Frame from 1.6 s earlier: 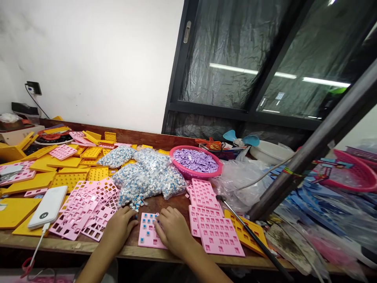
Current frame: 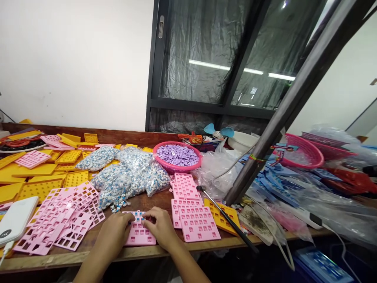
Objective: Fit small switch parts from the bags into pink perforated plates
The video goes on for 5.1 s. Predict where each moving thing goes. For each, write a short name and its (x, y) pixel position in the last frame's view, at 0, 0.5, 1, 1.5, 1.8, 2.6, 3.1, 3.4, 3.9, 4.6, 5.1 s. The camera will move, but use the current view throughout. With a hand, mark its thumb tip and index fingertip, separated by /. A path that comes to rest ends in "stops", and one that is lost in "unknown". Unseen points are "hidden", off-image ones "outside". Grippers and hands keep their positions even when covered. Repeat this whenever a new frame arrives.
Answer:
pink perforated plate with blue switches: (140, 228) (137, 228) (136, 227) (133, 225) (132, 227) (133, 232) (140, 228) stops
left hand: (128, 223)/(135, 222) (124, 223)/(130, 227) (123, 224)/(128, 226) (126, 233)/(133, 229) (121, 226)/(126, 223) (118, 223)/(117, 222) (135, 225)/(135, 223) (133, 224)/(136, 227) (133, 223)/(136, 226) (139, 241)/(139, 226) (143, 243)/(140, 219)
right hand: (144, 221)/(141, 218) (144, 218)/(141, 220) (142, 218)/(140, 220) (139, 228)/(137, 227) (141, 228)/(137, 218) (118, 209)/(115, 208) (147, 218)/(145, 215) (148, 217)/(143, 215) (148, 218)/(144, 220) (147, 217)/(145, 219) (146, 228)/(142, 219)

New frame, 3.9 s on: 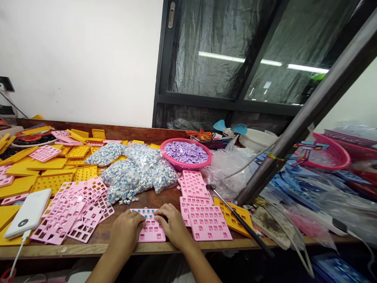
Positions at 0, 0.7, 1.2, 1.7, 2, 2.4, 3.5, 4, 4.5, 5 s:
small blue and white switch: hidden hidden hidden hidden hidden hidden (156, 205) (157, 214) hidden hidden
left hand: (142, 220)/(145, 223) (149, 237)/(149, 223) (153, 240)/(150, 216) (119, 209)/(125, 203) (118, 204)/(123, 202) (121, 211)/(123, 209) (143, 232)/(137, 231) (152, 226)/(146, 223) (147, 219)/(150, 219) (146, 218)/(148, 220)
right hand: (157, 215)/(154, 217) (157, 214)/(154, 216) (155, 225)/(152, 215) (152, 217)/(147, 210) (133, 199)/(131, 198) (138, 201)/(136, 200) (157, 206)/(155, 202) (159, 215)/(156, 215) stops

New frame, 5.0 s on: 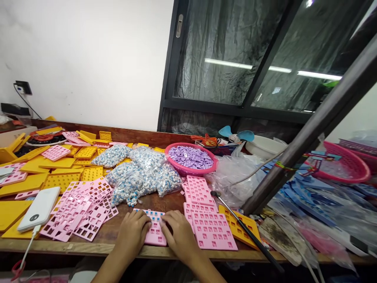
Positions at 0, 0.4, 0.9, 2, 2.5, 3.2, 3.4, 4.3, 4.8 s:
pink perforated plate with blue switches: (153, 227) (149, 226) (147, 227) (149, 227) (147, 225) (144, 226) (145, 225) (145, 227) (151, 228)
left hand: (149, 221)/(151, 224) (151, 234)/(154, 225) (131, 203)/(135, 206) (147, 235)/(145, 236) (146, 235)/(145, 237) (143, 257)/(148, 239) (141, 240)/(145, 229) (131, 227)/(138, 221) (142, 226)/(146, 231)
right hand: (162, 221)/(158, 218) (136, 205)/(134, 203) (156, 209)/(151, 209) (161, 226)/(161, 220) (155, 229)/(154, 226) (155, 223)/(154, 225) (155, 224)/(153, 227) (138, 205)/(135, 204) (162, 228)/(158, 224)

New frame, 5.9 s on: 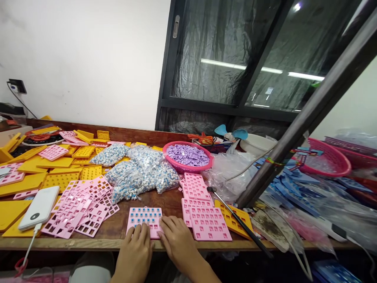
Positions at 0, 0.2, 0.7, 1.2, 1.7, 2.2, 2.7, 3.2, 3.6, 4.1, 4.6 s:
left hand: (150, 239)/(152, 229) (140, 218)/(141, 212) (128, 197)/(128, 198) (129, 198)/(128, 201) (128, 198)/(129, 199) (123, 213)/(125, 210) (130, 218)/(133, 211) (148, 226)/(157, 224) (147, 226)/(154, 226) (149, 225)/(151, 226) (151, 237)/(153, 225)
right hand: (161, 231)/(157, 221) (159, 236)/(156, 224) (161, 223)/(158, 223) (163, 222)/(161, 226) (152, 224)/(155, 221) (134, 195)/(134, 196) (144, 194)/(141, 196) (158, 224)/(152, 225) (158, 225)/(153, 226) (155, 230)/(151, 230) (132, 203)/(132, 202)

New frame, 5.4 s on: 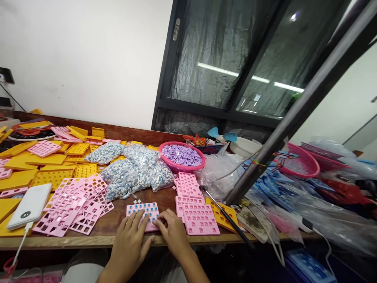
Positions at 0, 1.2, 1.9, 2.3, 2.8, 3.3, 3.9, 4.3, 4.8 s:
pink perforated plate with blue switches: (143, 216) (145, 218) (145, 218) (144, 217) (149, 217) (164, 202) (165, 197) stops
empty pink perforated plate: (200, 219) (200, 219) (200, 219) (200, 219) (200, 219) (200, 222) (185, 221) (131, 216) (130, 215)
left hand: (151, 237)/(151, 218) (143, 227)/(144, 207) (143, 226)/(144, 208) (143, 228)/(141, 206) (145, 230)/(143, 202) (163, 212)/(158, 195) (138, 215)/(136, 205) (118, 205)/(122, 205) (124, 188)/(125, 185)
right hand: (157, 222)/(157, 224) (158, 226)/(156, 226) (153, 225)/(155, 229) (156, 244)/(154, 225) (161, 235)/(163, 217) (198, 233)/(215, 213) (176, 239)/(186, 210) (120, 235)/(132, 206) (145, 192)/(146, 193)

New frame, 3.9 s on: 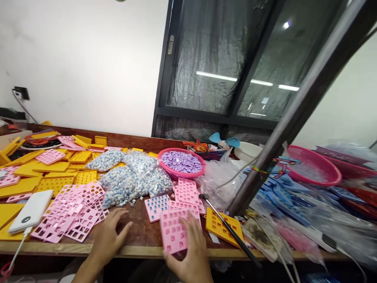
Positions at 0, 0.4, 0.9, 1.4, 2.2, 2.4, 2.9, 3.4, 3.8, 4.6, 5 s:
empty pink perforated plate: (178, 230) (125, 222) (124, 221) (124, 223) (124, 223) (124, 222) (125, 223) (122, 226) (124, 227) (127, 224) (125, 227)
left hand: (130, 221)/(129, 211) (111, 211)/(115, 211) (120, 194)/(121, 191) (121, 200)/(123, 196) (118, 201)/(120, 202) (113, 206)/(114, 208) (111, 210)/(113, 207) (114, 211)/(114, 211) (115, 211)/(115, 211) stops
right hand: (168, 248)/(179, 217) (111, 242)/(125, 213) (140, 199)/(142, 199) (134, 206)/(131, 204) (133, 207)/(132, 205) (133, 203)/(130, 204) (133, 203)/(130, 204) (136, 212)/(133, 210) (131, 205)/(129, 206) (132, 210)/(131, 207) (132, 212)/(130, 211)

